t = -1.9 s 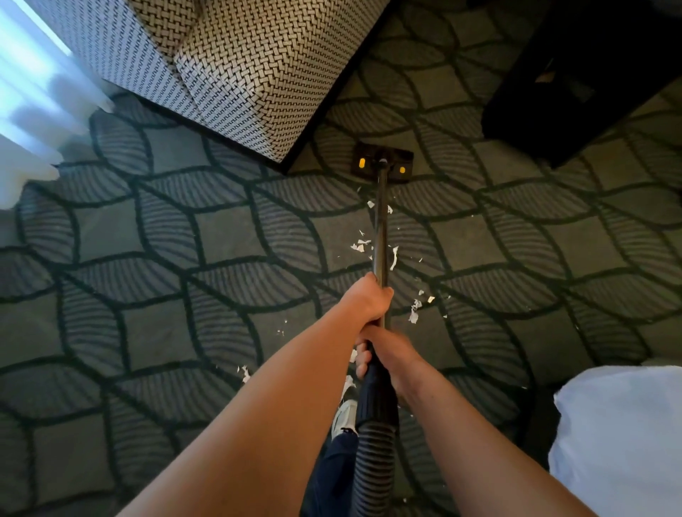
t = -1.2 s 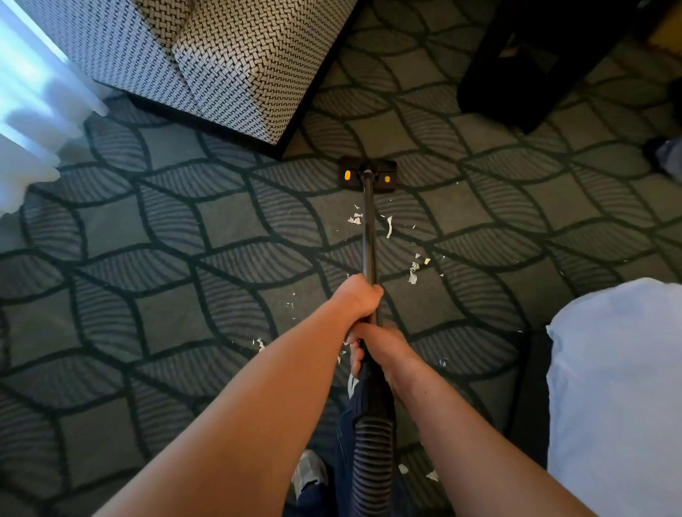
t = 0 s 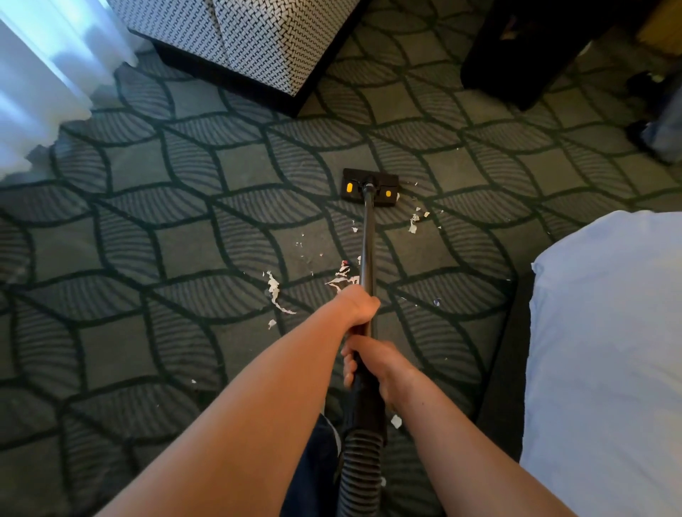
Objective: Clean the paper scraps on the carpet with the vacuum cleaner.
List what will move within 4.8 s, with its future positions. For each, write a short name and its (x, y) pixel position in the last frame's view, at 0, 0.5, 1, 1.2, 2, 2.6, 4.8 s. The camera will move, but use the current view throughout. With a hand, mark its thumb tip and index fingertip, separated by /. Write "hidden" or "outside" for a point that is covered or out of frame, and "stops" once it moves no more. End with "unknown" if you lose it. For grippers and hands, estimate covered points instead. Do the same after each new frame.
vacuum cleaner wand with black floor nozzle and hose: (368, 256) (347, 288) (342, 290) (334, 286) (403, 175) (460, 142) (413, 257)
left hand: (373, 299)/(363, 300) (345, 322)/(332, 326) (338, 337)/(339, 359) (326, 330)/(330, 361) (371, 224)/(373, 259) (441, 171)/(441, 200) (398, 301)/(413, 346)
right hand: (343, 358)/(343, 354) (347, 367)/(331, 377) (335, 319)/(327, 325) (321, 315)/(318, 323) (374, 221)/(368, 227) (431, 181)/(428, 184) (384, 287)/(378, 303)

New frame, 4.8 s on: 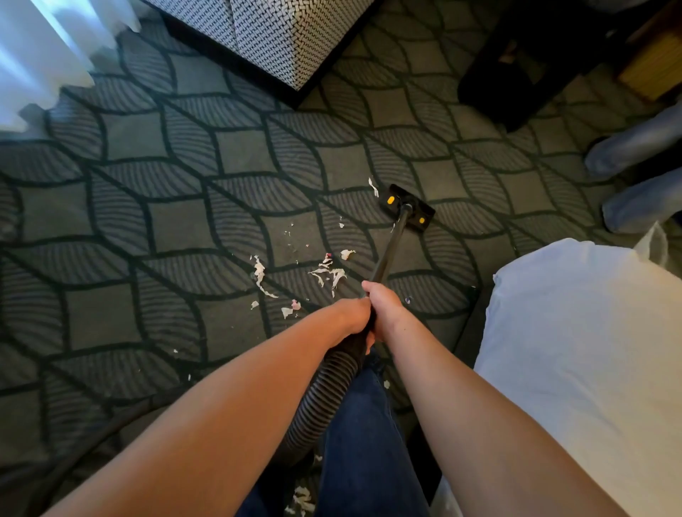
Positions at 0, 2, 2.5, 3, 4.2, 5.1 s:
vacuum cleaner wand with black floor nozzle and hose: (385, 263) (324, 306) (330, 356) (295, 417) outside outside
left hand: (368, 298)/(375, 335) (315, 345)/(327, 383) (322, 409)/(336, 452) (279, 486)/(292, 515) outside outside
right hand: (359, 285)/(353, 297) (307, 326)/(304, 338) (309, 389)/(307, 395) (275, 455)/(270, 465) outside outside

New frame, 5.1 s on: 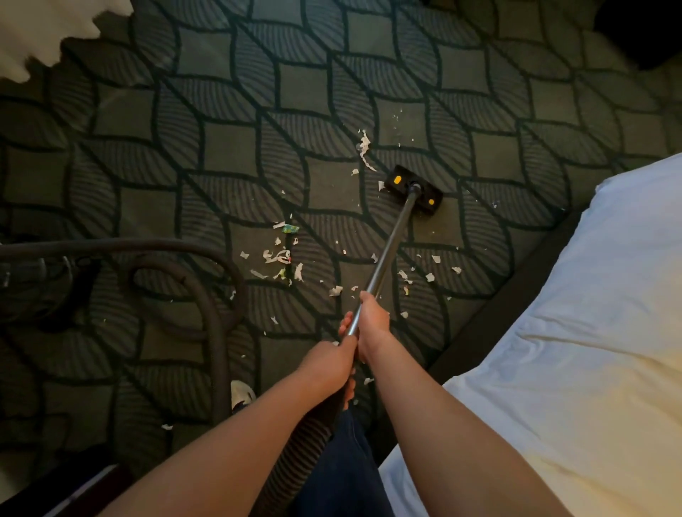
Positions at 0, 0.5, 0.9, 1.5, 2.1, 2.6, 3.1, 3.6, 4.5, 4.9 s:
vacuum cleaner wand with black floor nozzle and hose: (383, 268) (326, 273) (309, 279) (300, 212) (341, 125) (333, 139) (310, 194) (287, 241) (352, 168) (378, 139)
left hand: (352, 335)/(355, 369) (291, 340)/(293, 370) (268, 347)/(271, 376) (256, 288)/(262, 319) (325, 183)/(335, 208) (326, 177)/(336, 206) (297, 243)/(307, 271) (266, 304)/(274, 334) (325, 228)/(332, 259) (366, 188)/(373, 211)
right hand: (359, 296)/(351, 306) (307, 299)/(302, 308) (290, 305)/(287, 312) (280, 246)/(277, 257) (332, 157)/(329, 171) (328, 159)/(327, 171) (306, 216)/(302, 226) (282, 267)/(279, 278) (339, 199)/(333, 212) (369, 166)/(362, 179)

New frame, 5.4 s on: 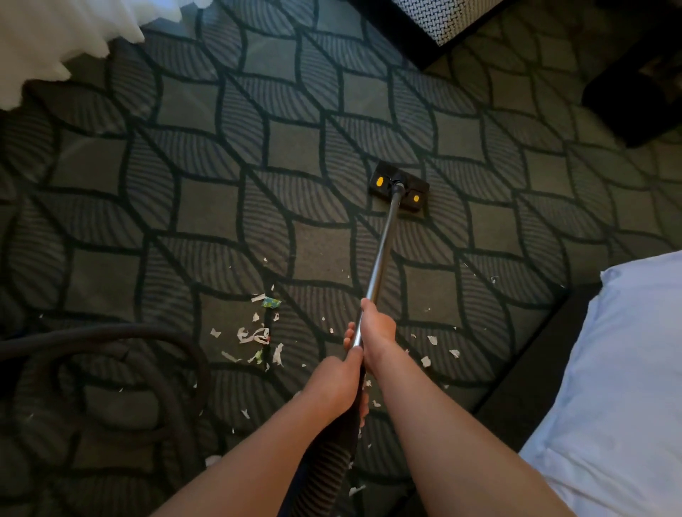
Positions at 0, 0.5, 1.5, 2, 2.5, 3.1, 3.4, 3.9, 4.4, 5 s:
vacuum cleaner wand with black floor nozzle and hose: (378, 272) (342, 337) (453, 422) (498, 402) (472, 406) (390, 466) outside outside outside outside
left hand: (357, 346)/(364, 380) (311, 426)/(319, 464) (391, 514)/outside (464, 475)/(463, 516) (436, 476)/(425, 506) outside outside outside outside outside
right hand: (363, 302)/(356, 314) (324, 368)/(316, 378) (415, 438)/(402, 441) (467, 420)/(452, 425) (441, 417)/(423, 420) (358, 481)/(348, 485) outside outside outside outside

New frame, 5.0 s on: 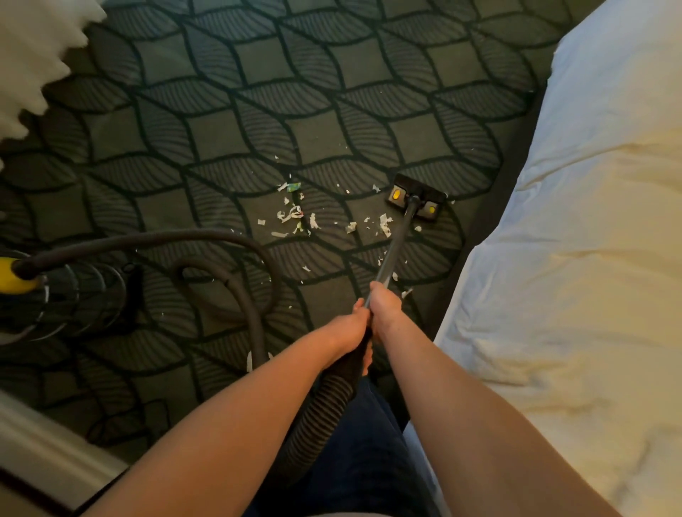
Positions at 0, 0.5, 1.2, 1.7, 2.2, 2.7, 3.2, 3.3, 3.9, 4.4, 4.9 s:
vacuum cleaner wand with black floor nozzle and hose: (391, 260) (327, 300) (299, 330) (303, 320) (327, 320) (296, 340) (276, 361) (270, 366) (253, 376) (278, 297) (399, 148)
left hand: (367, 300)/(375, 347) (288, 339)/(288, 388) (258, 374)/(255, 427) (251, 371)/(244, 422) (289, 351)/(278, 399) (253, 367)/(233, 419) (229, 388)/(209, 443) (223, 389)/(203, 444) (196, 395)/(166, 451) (220, 325)/(201, 375) (353, 193)/(344, 239)
right hand: (368, 285)/(368, 296) (304, 317)/(306, 326) (277, 352)/(278, 359) (276, 345)/(275, 349) (305, 331)/(306, 337) (271, 350)/(265, 356) (253, 367)/(243, 376) (247, 371)/(236, 381) (224, 378)/(219, 379) (253, 308)/(246, 313) (365, 185)/(356, 191)

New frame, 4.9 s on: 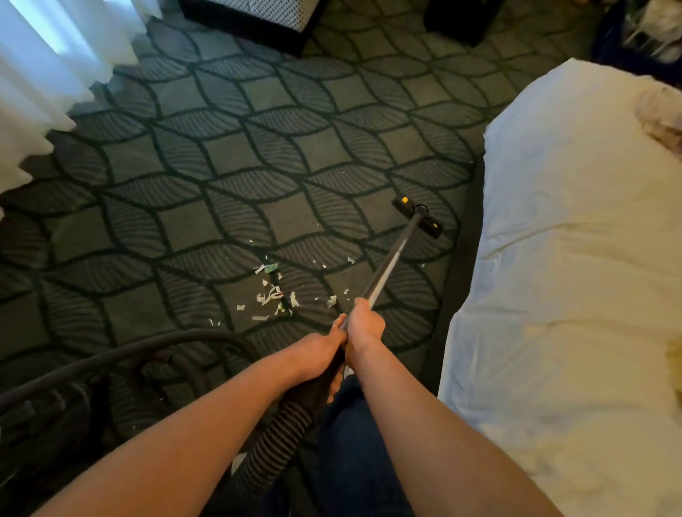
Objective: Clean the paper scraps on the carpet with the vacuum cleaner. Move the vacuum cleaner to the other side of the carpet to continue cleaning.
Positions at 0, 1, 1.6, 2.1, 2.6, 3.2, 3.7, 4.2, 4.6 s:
vacuum cleaner wand with black floor nozzle and hose: (384, 272) (413, 248) (397, 304) (328, 364) (227, 375) (166, 382) (134, 352) (48, 372) outside
left hand: (349, 322)/(347, 370) (397, 278)/(400, 308) (375, 342)/(380, 380) (290, 403)/(286, 450) (189, 437)/(198, 482) (126, 454)/(144, 496) (51, 399)/(55, 415) outside outside
right hand: (355, 302)/(347, 308) (396, 271)/(392, 281) (375, 327)/(372, 340) (305, 376)/(299, 386) (214, 398)/(216, 405) (161, 409)/(172, 416) (106, 390)/(154, 342) outside/(41, 371) outside

